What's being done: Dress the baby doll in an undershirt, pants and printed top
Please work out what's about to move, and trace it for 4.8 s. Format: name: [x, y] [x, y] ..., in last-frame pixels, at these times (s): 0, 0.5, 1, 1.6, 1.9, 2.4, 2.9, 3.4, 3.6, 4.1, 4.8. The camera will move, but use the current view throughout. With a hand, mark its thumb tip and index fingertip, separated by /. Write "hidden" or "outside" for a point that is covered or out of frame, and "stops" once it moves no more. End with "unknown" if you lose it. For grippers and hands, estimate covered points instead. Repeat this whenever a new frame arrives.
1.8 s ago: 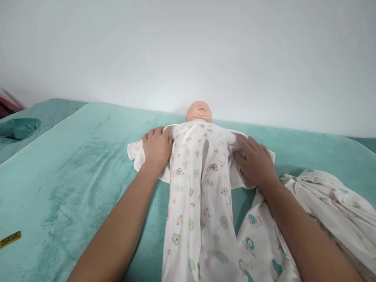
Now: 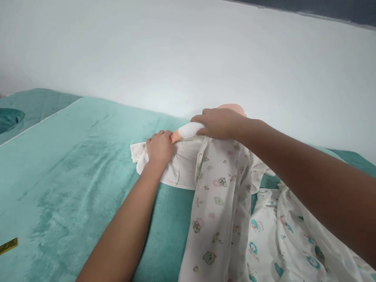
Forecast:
baby doll: hidden [211, 143] [210, 143] [208, 146] [201, 142] [192, 143] [184, 136] [186, 142] [188, 143] [193, 144] [193, 144]
white undershirt with green print: [179, 168] [170, 168] [174, 167] [253, 180] [254, 179] [248, 177] [245, 174] [242, 175] [242, 174] [247, 175] [247, 175]
white pants with green print: [219, 211] [219, 211] [219, 211] [219, 211] [219, 211] [219, 211] [219, 211] [219, 211] [219, 211] [202, 197] [203, 212]
left hand: [168, 142]/[172, 139] [163, 139]/[166, 135] [162, 143]/[164, 135] [242, 148]/[237, 145] [236, 151]/[233, 145] [229, 152]/[231, 147] [222, 137]/[227, 132] [231, 145]/[232, 139] [228, 143]/[228, 135] [191, 147]/[182, 137] [190, 150]/[182, 159]

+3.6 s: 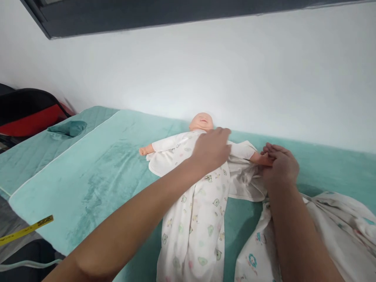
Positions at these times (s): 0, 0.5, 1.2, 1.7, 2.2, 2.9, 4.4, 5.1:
white undershirt with green print: [244, 179] [235, 176] stops
white pants with green print: [195, 211] [194, 192] [192, 204] [192, 206] [193, 209] [190, 225] [185, 236] [182, 252]
left hand: [226, 146]/[227, 139] [191, 148]/[185, 140] [190, 152]/[183, 158] [190, 154]/[183, 157] [181, 179]/[179, 167] [183, 173]/[179, 171] [170, 192]/[163, 197] [165, 222]/[150, 227]
right hand: [270, 153]/[272, 150] [215, 153]/[218, 147] [207, 155]/[211, 148] [214, 158]/[226, 167] [217, 182]/[228, 177] [215, 180]/[220, 184] [213, 194]/[219, 200] [203, 226]/[220, 241]

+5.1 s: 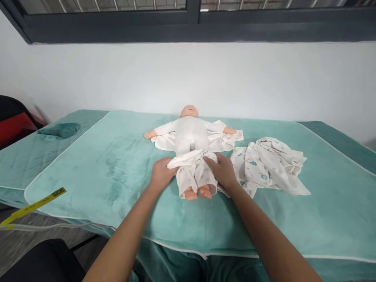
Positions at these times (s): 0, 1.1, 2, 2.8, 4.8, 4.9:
white pants with green print: [195, 172] [193, 173] [200, 181] [196, 180] [187, 142] [193, 131]
left hand: [180, 165]/[171, 172] [193, 192]/[192, 174] [180, 209]/[195, 193] [195, 166]/[190, 164] unknown
right hand: [204, 159]/[214, 167] [202, 187]/[209, 176] [243, 197]/[235, 183] unknown

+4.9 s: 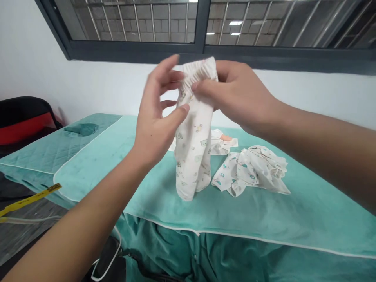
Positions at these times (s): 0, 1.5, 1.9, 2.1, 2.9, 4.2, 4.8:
baby doll: [225, 138] [191, 133] [182, 125] [168, 121] [145, 120] [144, 124] [144, 124]
white undershirt with green print: [220, 144] [220, 144] [220, 144] [220, 144] [220, 144] [191, 151] [195, 162]
white pants with green print: [194, 133] [176, 194] [176, 194] [176, 194] [176, 194] [177, 185] [177, 188]
left hand: [191, 107]/[177, 63] [188, 141]/[191, 145] [178, 136]/[185, 137] [160, 130]/[170, 132] unknown
right hand: [190, 83]/[193, 85] [194, 124]/[199, 124] [189, 119]/[188, 122] [181, 117]/[178, 118] [159, 119]/[158, 115] [202, 161]/[204, 157] [191, 158]/[188, 154]

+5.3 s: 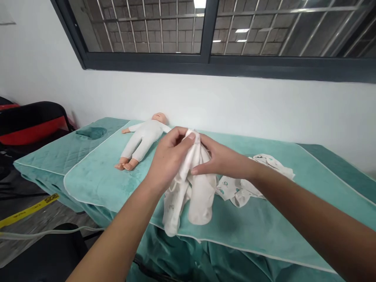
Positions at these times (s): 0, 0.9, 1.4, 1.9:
white undershirt with green print: [201, 188] [198, 178] [193, 186] [203, 179]
white pants with green print: [175, 200] [169, 187] [174, 177] [182, 173]
left hand: [196, 137]/[197, 141] [167, 160]/[167, 155] [185, 152]/[175, 144] [166, 163]/[163, 153]

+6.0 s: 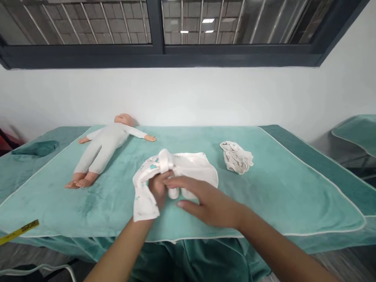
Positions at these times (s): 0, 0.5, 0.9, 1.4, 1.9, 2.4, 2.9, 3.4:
white top with teal print: [173, 172] [149, 195] [161, 191] [175, 185] [179, 158] [173, 157] [175, 164] [176, 168]
right hand: [181, 199]/[168, 187] [170, 192]/[160, 176] [185, 164]/[187, 163] [193, 155]/[192, 154] [193, 126]/[192, 124] [213, 137]/[205, 132] [199, 141]/[196, 138] [178, 153]/[183, 146]

